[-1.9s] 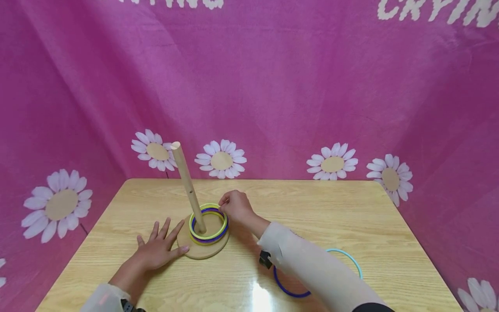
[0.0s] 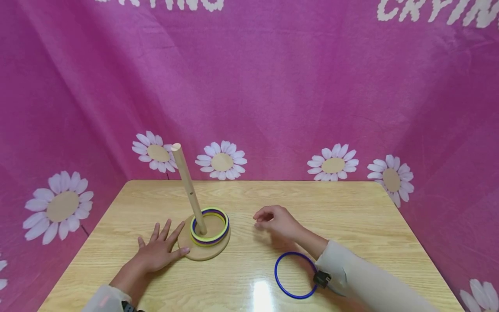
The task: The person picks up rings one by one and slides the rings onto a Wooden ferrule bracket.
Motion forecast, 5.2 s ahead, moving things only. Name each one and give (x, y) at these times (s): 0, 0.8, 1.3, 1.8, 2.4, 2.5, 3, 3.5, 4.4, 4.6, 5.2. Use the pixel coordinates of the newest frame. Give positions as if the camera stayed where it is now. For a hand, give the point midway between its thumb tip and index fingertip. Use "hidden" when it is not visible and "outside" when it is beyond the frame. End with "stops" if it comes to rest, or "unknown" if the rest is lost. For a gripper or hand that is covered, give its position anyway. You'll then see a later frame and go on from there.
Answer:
dark blue ring: (296, 276) (296, 276) (296, 276) (296, 272) (287, 265) (284, 262) (260, 238) (233, 208) (189, 159) (193, 166) (203, 192)
right hand: (258, 219) (287, 237) (288, 246) (289, 247) (284, 242) (281, 239) (263, 217) (242, 187) (209, 143) (211, 150) (220, 175)

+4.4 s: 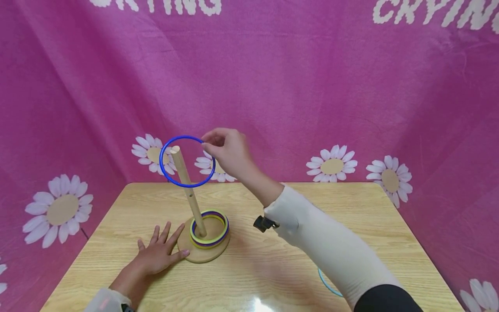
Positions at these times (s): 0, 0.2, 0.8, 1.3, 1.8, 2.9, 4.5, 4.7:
dark blue ring: (188, 161) (192, 168) (203, 194) (207, 210) (209, 221) (209, 227) stops
right hand: (208, 145) (210, 152) (219, 177) (223, 193) (226, 205) (227, 209) (309, 228) (319, 232)

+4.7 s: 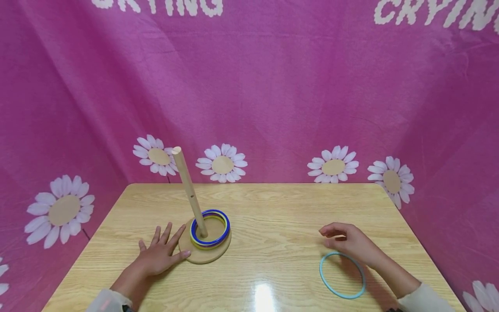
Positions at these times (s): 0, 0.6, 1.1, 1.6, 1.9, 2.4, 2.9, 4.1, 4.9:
light blue ring: (342, 275) (342, 275) (341, 273) (335, 273) (328, 268) (297, 257) (257, 229) (187, 162) (202, 192)
right hand: (321, 233) (328, 247) (328, 248) (328, 248) (322, 246) (297, 235) (264, 209) (209, 147) (218, 175)

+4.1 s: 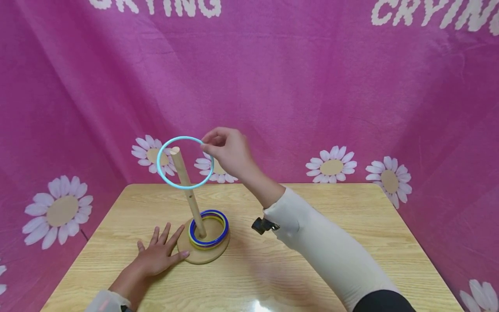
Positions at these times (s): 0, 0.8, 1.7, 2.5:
light blue ring: (186, 162) (201, 192) (207, 221) (208, 225)
right hand: (208, 147) (217, 175) (224, 205) (224, 211)

